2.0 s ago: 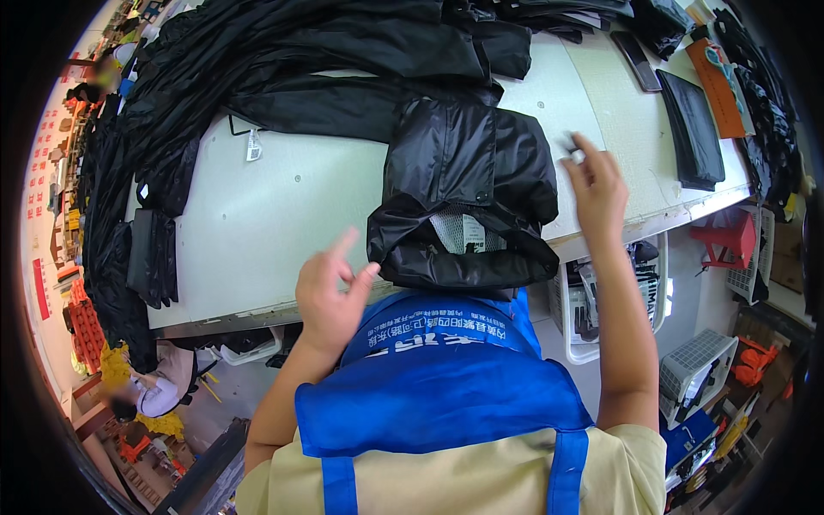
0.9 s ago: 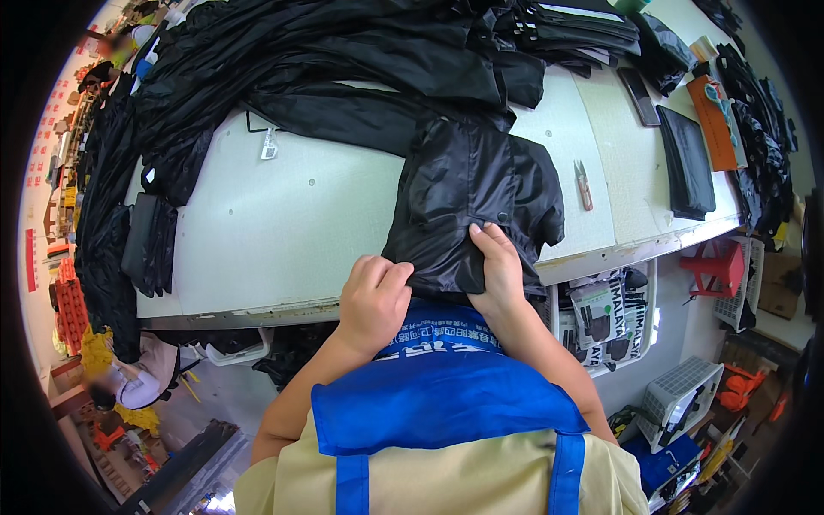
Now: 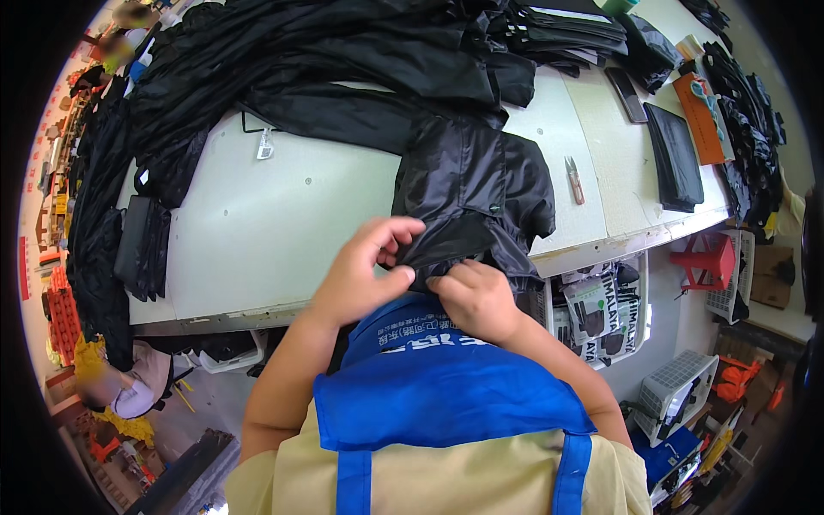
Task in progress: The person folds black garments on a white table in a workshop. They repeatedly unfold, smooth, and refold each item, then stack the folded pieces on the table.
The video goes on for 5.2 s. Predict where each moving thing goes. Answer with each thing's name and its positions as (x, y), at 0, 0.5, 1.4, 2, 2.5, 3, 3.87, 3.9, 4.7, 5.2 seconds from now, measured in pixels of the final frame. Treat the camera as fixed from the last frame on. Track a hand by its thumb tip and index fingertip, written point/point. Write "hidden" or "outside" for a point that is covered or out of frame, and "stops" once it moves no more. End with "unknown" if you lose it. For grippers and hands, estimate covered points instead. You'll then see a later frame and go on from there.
black folded rain jacket: (471, 203) (462, 201) (467, 194) (472, 204) (467, 201) (466, 202) (466, 205) (469, 206) (475, 209) (445, 245)
left hand: (395, 270)/(406, 232) (413, 273)/(436, 234) (387, 220)/(399, 232) (382, 220)/(394, 229) (373, 218)/(384, 228) (392, 228)/(394, 231) (458, 263)/(462, 237) (457, 238)/(461, 211) (440, 228)/(449, 205) (449, 274)/(458, 272)
right hand: (447, 294)/(435, 282) (452, 286)/(455, 274) (430, 251)/(431, 236) (427, 234)/(441, 230) (539, 230)/(536, 236) (523, 271)/(531, 245) (503, 187)/(523, 162) (492, 196)/(513, 170) (519, 202)/(505, 185) (463, 244)/(468, 201)

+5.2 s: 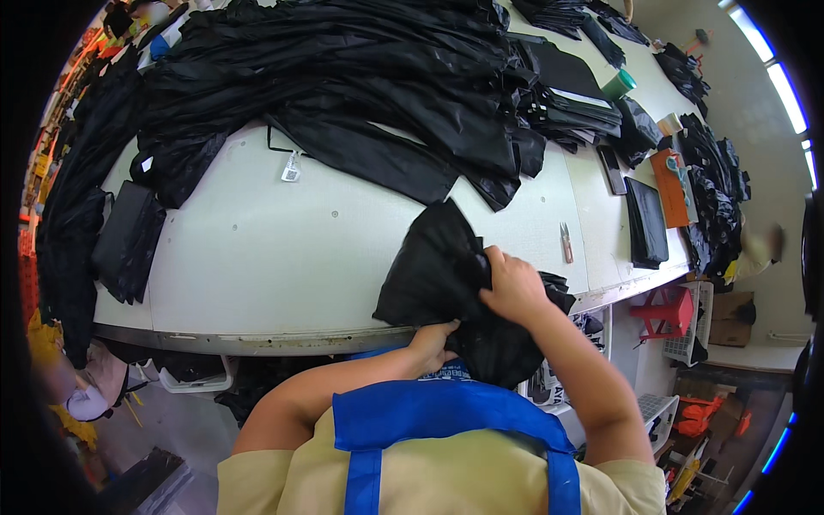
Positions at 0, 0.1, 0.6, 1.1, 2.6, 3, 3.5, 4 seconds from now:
black folded rain jacket: (463, 291) (462, 293) (482, 302) (546, 295) (482, 286) (477, 306) (496, 322) (512, 301)
black fabric storage pouch: (564, 75) (564, 75) (564, 75) (564, 75) (427, 214) (448, 214) (471, 201) (504, 186)
left hand: (460, 317)/(465, 316) (456, 323)/(464, 326) (456, 313)/(456, 306) (563, 150)/(567, 137) (414, 279)/(422, 266) (434, 276)/(437, 268) (438, 304)/(451, 265) (450, 280)/(458, 242)
right hand: (486, 290)/(493, 254) (460, 332)/(482, 265) (487, 335)/(506, 281) (546, 334)/(571, 289) (507, 317)/(499, 261) (506, 323)/(487, 273) (487, 293)/(507, 248) (501, 282)/(505, 259)

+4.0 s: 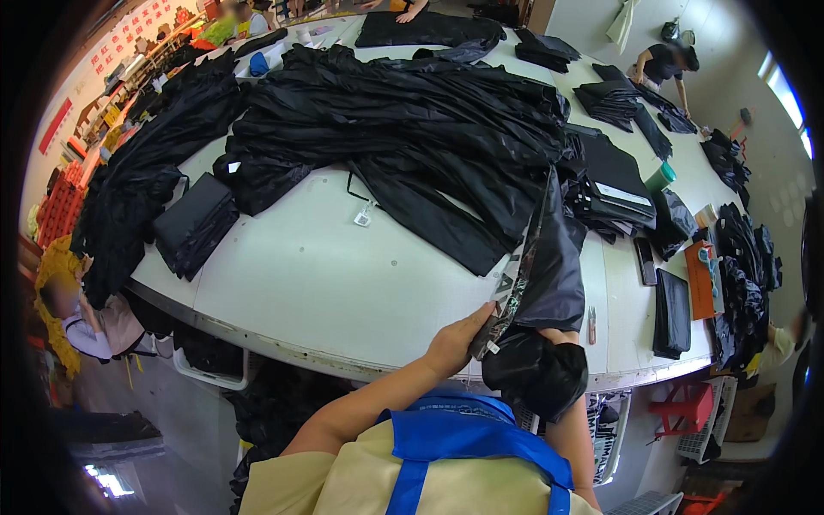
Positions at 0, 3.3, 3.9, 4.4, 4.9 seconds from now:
black folded rain jacket: (533, 364) hidden (475, 377) (442, 315) (445, 336)
black fabric storage pouch: (543, 264) (460, 300) (460, 311) (500, 300) (481, 354)
left hand: (483, 337)/(496, 304) (447, 358)/(443, 341) (433, 377)/(427, 347) (414, 288)/(408, 268) (434, 301)/(446, 312)

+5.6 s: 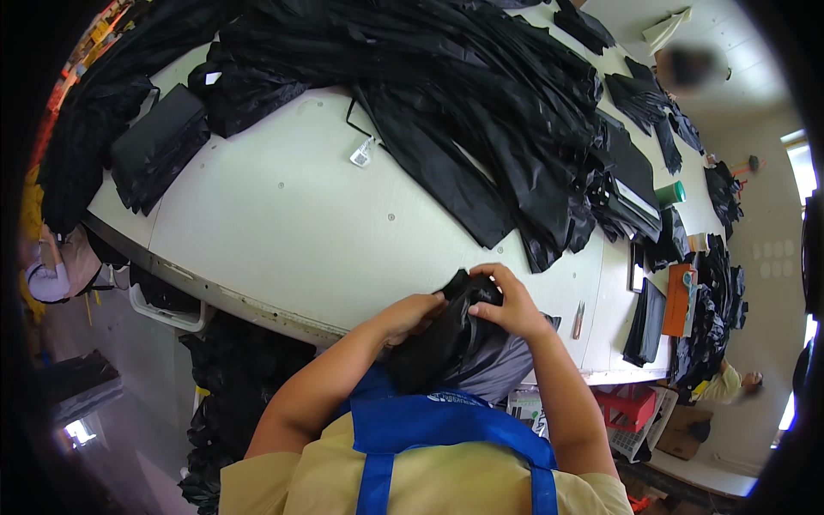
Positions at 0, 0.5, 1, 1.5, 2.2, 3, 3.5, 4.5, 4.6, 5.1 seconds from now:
black folded rain jacket: (457, 332) (458, 328) (459, 330) (444, 330) (450, 329) (454, 271) (442, 273) (457, 261) (456, 259) hidden
black fabric storage pouch: (482, 342) (477, 345) (462, 341) (466, 340) (466, 332) (480, 300) (471, 298) (475, 301) (480, 300) (482, 298)
left hand: (445, 299)/(459, 311) (444, 319)/(438, 317) (438, 271)/(432, 276) (441, 271)/(437, 266) (388, 328)/(392, 319) (417, 325)/(415, 305) (403, 321)/(397, 298) (422, 287)/(415, 279) (425, 287)/(418, 280) (424, 274)/(417, 273)
right hand: (470, 311)/(476, 272) (484, 302)/(484, 276) (473, 295)/(465, 282) (464, 298)/(461, 283) (461, 285)/(472, 262) (428, 324)/(427, 316) (428, 317)/(435, 285) (457, 272)/(484, 247) (451, 277)/(468, 257) (434, 304)/(432, 275)

